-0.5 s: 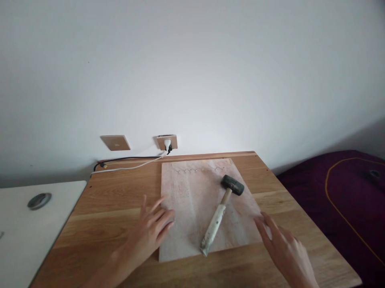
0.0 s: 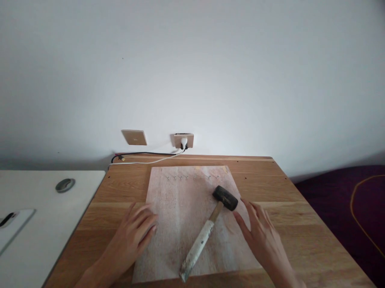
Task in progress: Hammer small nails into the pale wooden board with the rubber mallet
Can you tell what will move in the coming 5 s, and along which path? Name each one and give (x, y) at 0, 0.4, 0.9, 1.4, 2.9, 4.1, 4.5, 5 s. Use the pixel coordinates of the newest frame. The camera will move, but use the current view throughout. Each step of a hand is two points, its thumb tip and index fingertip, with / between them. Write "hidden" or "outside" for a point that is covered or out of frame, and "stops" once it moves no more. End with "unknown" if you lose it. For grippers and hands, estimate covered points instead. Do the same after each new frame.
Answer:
bunch of small nails: (188, 178) (188, 178) (188, 178) hidden hidden (188, 189) (187, 196) (186, 192)
left hand: (152, 228)/(158, 222) (159, 207)/(163, 201) (170, 177)/(174, 176) (174, 178)/(176, 181) (183, 174)/(180, 179) (192, 178)/(195, 185) (184, 179)/(190, 185) (181, 174)/(189, 182)
right hand: (237, 215)/(240, 200) (232, 202)/(231, 191) (215, 175)/(216, 173) (204, 180)/(204, 173) (201, 169)/(201, 176) (189, 183)/(189, 189) (195, 190)/(185, 188) (230, 197)/(228, 197)

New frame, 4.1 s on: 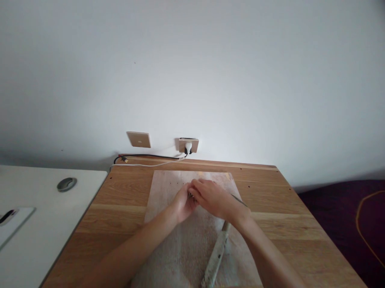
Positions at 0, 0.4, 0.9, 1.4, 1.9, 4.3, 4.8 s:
rubber mallet: (223, 233) (223, 233) (223, 233) (223, 233) (223, 233) (240, 235) (242, 228)
pale wooden board: (195, 222) (195, 222) (195, 222) (195, 222) (195, 223) (183, 224) (183, 224)
bunch of small nails: (191, 195) (189, 202) (188, 198) (195, 201) (195, 209) stops
left hand: (196, 184)/(198, 192) (188, 185)/(194, 191) (185, 179)/(193, 188) (192, 197)/(201, 198) (142, 241)/(144, 230) (162, 205)/(172, 203) (181, 195)/(187, 200)
right hand: (193, 190)/(193, 196) (200, 198)/(191, 196) (236, 208)/(233, 207) (258, 225)/(254, 222) (254, 241)/(251, 235) (236, 243)/(230, 232) (238, 236)/(235, 226)

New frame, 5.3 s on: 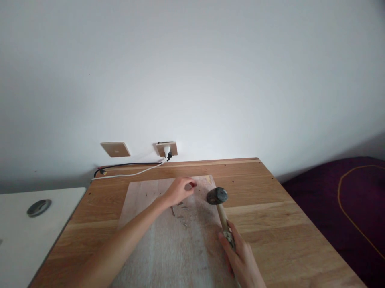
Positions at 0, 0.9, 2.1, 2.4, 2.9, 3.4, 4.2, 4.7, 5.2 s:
rubber mallet: (225, 225) (220, 219) (222, 223) (221, 222) (219, 220) (210, 215) (209, 217) stops
left hand: (192, 189)/(197, 189) (198, 190)/(203, 185) (172, 202)/(175, 207) (188, 188)/(192, 188) (189, 190)/(193, 190) (190, 191)/(195, 188) (181, 205)/(185, 202) (182, 192)/(186, 191) (183, 192)/(186, 193)
right hand: (221, 232)/(221, 223) (214, 221)/(215, 213) (215, 229)/(217, 222) (215, 228)/(216, 222) (213, 226)/(214, 221) (204, 219)/(206, 212) (201, 221)/(205, 215) (205, 224)/(208, 218) (202, 222)/(205, 217)

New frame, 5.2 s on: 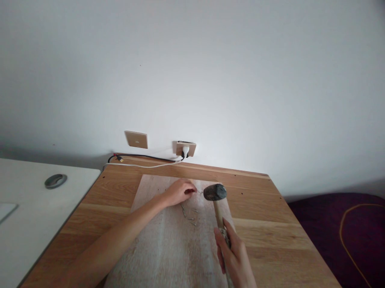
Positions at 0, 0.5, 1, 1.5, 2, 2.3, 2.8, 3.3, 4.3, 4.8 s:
rubber mallet: (221, 224) (209, 220) (219, 218) (218, 222) (204, 220) (202, 220) (205, 218) (207, 220) (193, 219) (194, 218)
left hand: (193, 193)/(196, 195) (190, 194)/(198, 185) (197, 215)/(201, 221) (184, 192)/(188, 193) (183, 193)/(190, 186) (181, 194)/(190, 184) (181, 210)/(186, 211) (178, 192)/(181, 193) (172, 194)/(180, 180) (177, 211)/(178, 214)
right hand: (215, 226)/(213, 222) (203, 222)/(203, 215) (213, 222)/(212, 218) (212, 225)/(211, 221) (198, 222)/(197, 214) (196, 222)/(195, 215) (198, 220)/(198, 214) (202, 224)/(201, 221) (187, 220)/(189, 212) (187, 220)/(188, 213)

